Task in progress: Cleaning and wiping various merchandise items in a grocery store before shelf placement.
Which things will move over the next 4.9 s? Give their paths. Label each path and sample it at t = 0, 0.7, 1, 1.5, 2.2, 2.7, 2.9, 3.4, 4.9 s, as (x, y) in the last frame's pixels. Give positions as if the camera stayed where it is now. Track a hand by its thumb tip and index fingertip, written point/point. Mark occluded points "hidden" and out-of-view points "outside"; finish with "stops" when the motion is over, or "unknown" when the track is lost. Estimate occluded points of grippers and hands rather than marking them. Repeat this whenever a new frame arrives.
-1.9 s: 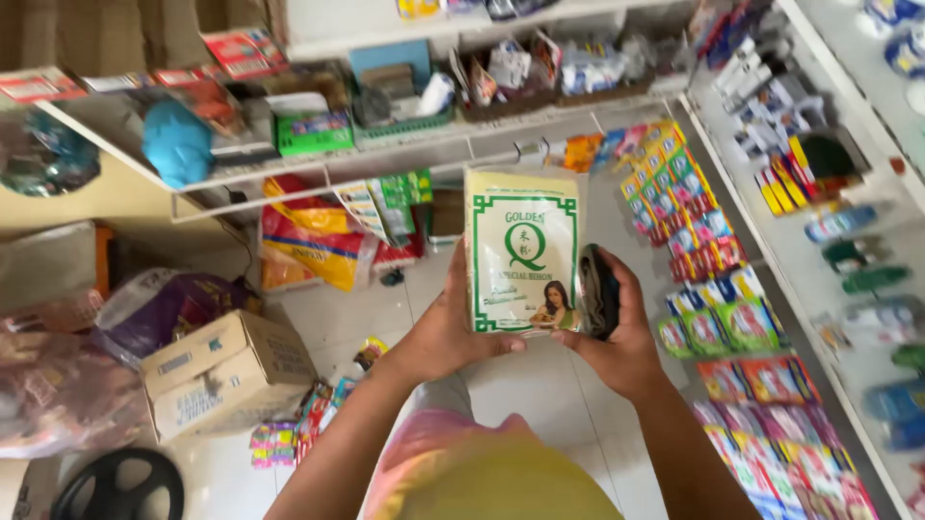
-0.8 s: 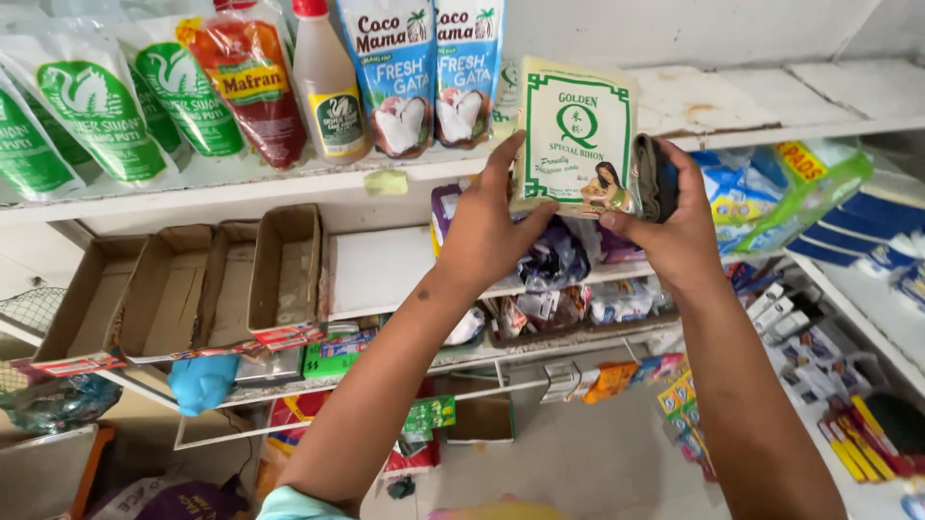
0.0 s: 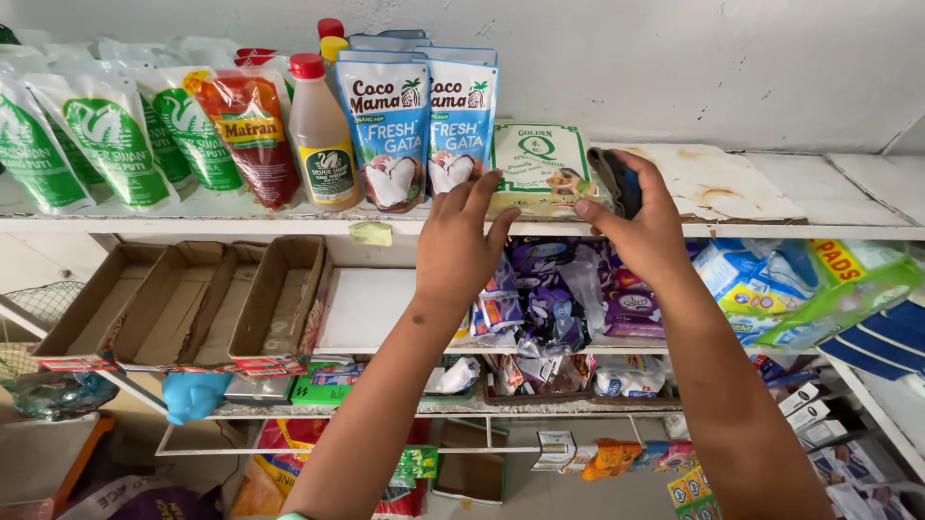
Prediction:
teal and black wiping cloth: (614, 181) (605, 171) (607, 175) (605, 181) (607, 183) (603, 187) (603, 186) (592, 300) outside
left hand: (513, 214)/(496, 170) (501, 206)/(490, 166) (496, 199)/(488, 165) (497, 206)/(483, 178) (503, 207)/(486, 180) (499, 202)/(487, 184) (500, 202)/(489, 183) (522, 319)/(506, 282) outside
right hand: (579, 205)/(612, 156) (571, 190)/(600, 154) (587, 184)/(601, 162) (582, 195)/(599, 166) (590, 190)/(603, 171) (581, 196)/(600, 176) (579, 195)/(600, 177) (605, 288)/(612, 270) outside

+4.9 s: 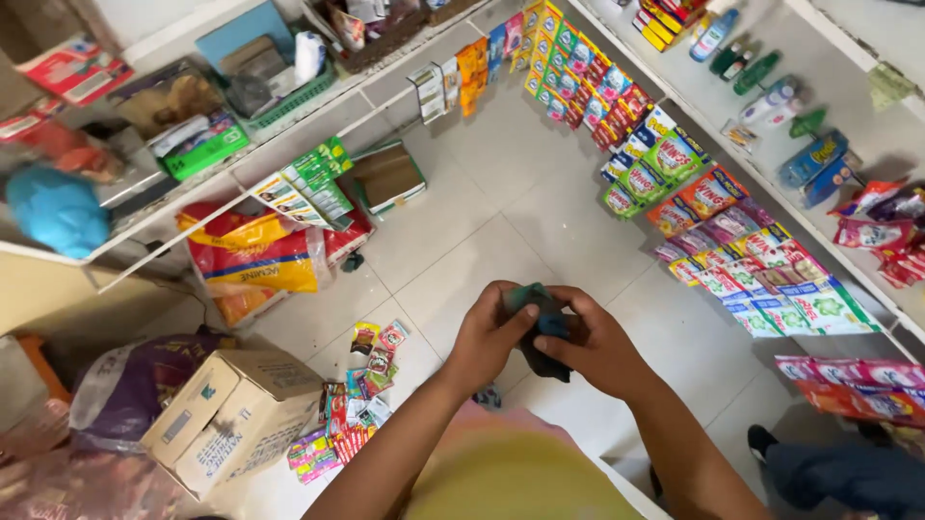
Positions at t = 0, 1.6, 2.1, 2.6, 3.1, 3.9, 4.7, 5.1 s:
teal and black wiping cloth: (541, 326) (590, 104) (591, 93) (592, 93) (598, 91) (592, 108) (567, 115) (494, 154)
left hand: (530, 309)/(528, 299) (588, 89)/(577, 79) (590, 77)/(581, 69) (593, 76)/(582, 69) (597, 85)/(581, 72) (596, 91)/(573, 87) (557, 97)/(548, 94) (467, 158)/(457, 152)

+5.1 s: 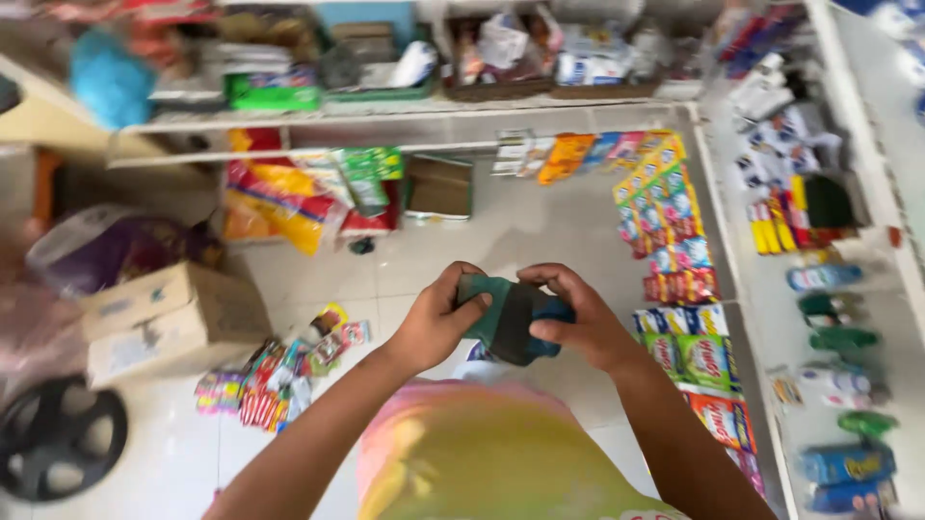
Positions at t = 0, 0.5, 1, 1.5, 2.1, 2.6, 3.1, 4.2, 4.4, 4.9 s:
teal and black wiping cloth: (513, 318) (282, 444) (192, 467) (178, 401) (67, 427) outside outside outside outside (95, 501)
left hand: (485, 303)/(483, 286) (254, 454)/(234, 426) (162, 494)/(118, 447) (130, 405)/(107, 385) outside outside outside outside outside (51, 488)/(75, 420)
right hand: (529, 327)/(524, 288) (321, 442)/(313, 419) (229, 448)/(203, 414) (228, 394)/(220, 356) (140, 414)/(130, 353) (64, 486)/(57, 456) outside (41, 517)/(57, 477) outside/(19, 491) (82, 513)/(110, 459)

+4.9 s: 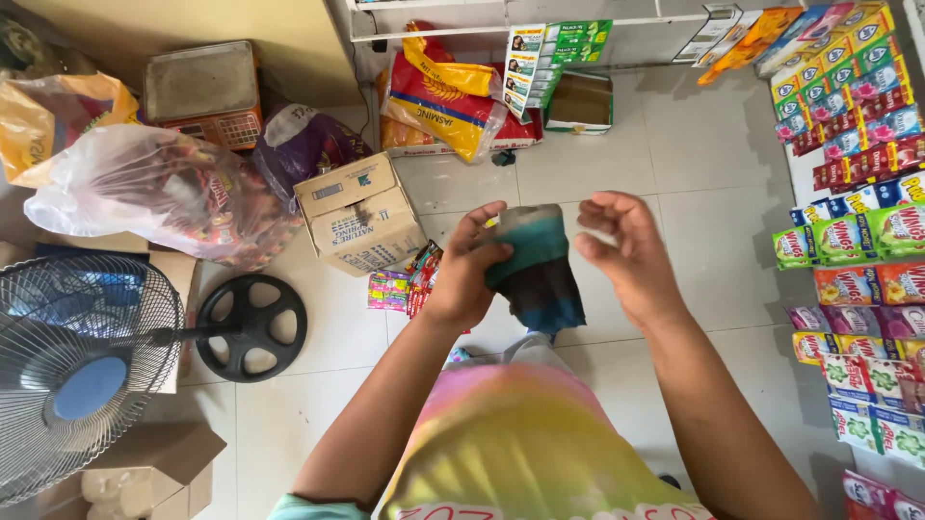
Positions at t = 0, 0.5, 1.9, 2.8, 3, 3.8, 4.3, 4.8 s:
teal and black wiping cloth: (535, 267) (564, 255) (552, 256) (556, 256) (566, 265) (553, 282) (586, 298) (729, 394)
left hand: (505, 252)/(503, 205) (522, 255)/(510, 231) (536, 266)/(537, 227) (536, 266)/(532, 234) (544, 274)/(543, 239) (534, 277)/(539, 245) (584, 299)/(583, 259) (745, 388)/(739, 360)
right hand: (580, 245)/(584, 210) (579, 248)/(581, 222) (566, 263)/(569, 238) (558, 281)/(568, 238) (556, 293)/(583, 226) (562, 287)/(558, 267) (601, 297)/(600, 281) (751, 398)/(736, 382)

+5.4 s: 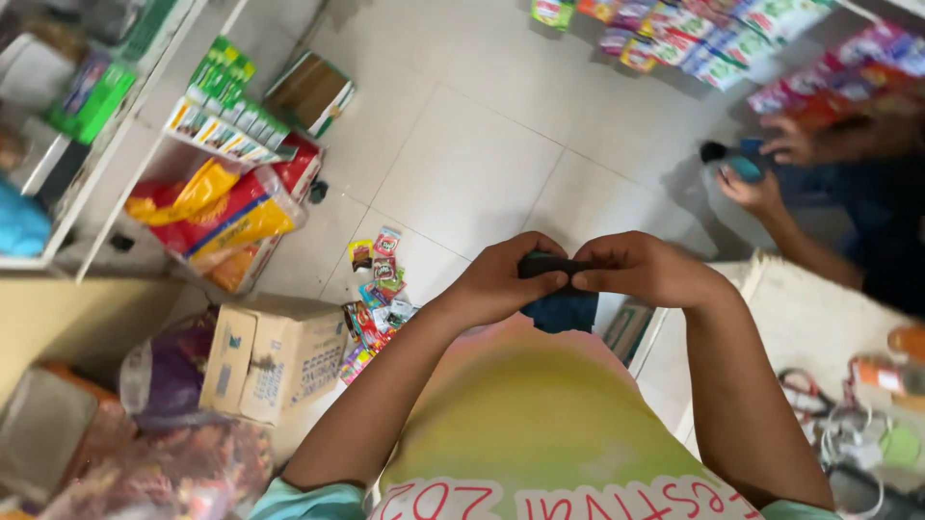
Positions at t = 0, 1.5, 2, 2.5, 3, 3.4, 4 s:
teal and black wiping cloth: (559, 290) (699, 280) (698, 277) (590, 294) (449, 366) (425, 308) (399, 214)
left hand: (561, 279)/(560, 262) (698, 263)/(702, 250) (709, 259)/(700, 249) (581, 284)/(574, 273) (441, 370)/(434, 362) (413, 310)/(407, 308) (392, 223)/(383, 228)
right hand: (583, 283)/(574, 282) (723, 270)/(713, 278) (719, 262)/(712, 274) (599, 285)/(595, 285) (453, 344)/(441, 354) (425, 295)/(417, 301) (395, 208)/(399, 214)

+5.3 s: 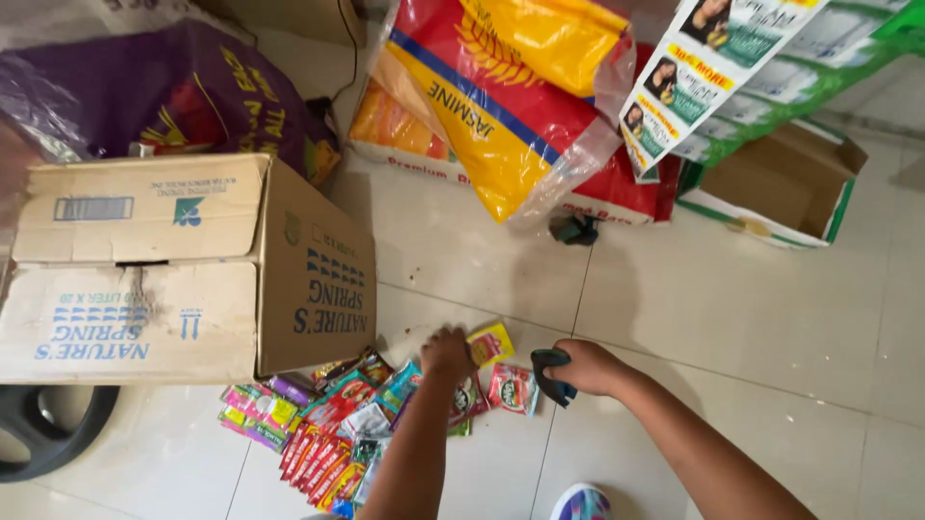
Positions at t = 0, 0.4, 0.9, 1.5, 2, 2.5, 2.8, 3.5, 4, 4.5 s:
teal and black wiping cloth: (551, 374) (548, 345) (774, 393) hidden hidden hidden hidden hidden hidden hidden
Silver Swan black beans pouch: (484, 347) (519, 316) (630, 309) hidden hidden hidden hidden hidden hidden hidden
left hand: (475, 362)/(458, 336) (520, 339)/(504, 323) (676, 366)/(648, 294) unknown
right hand: (549, 376)/(560, 368) (546, 346)/(557, 341) (740, 399)/(808, 351) unknown

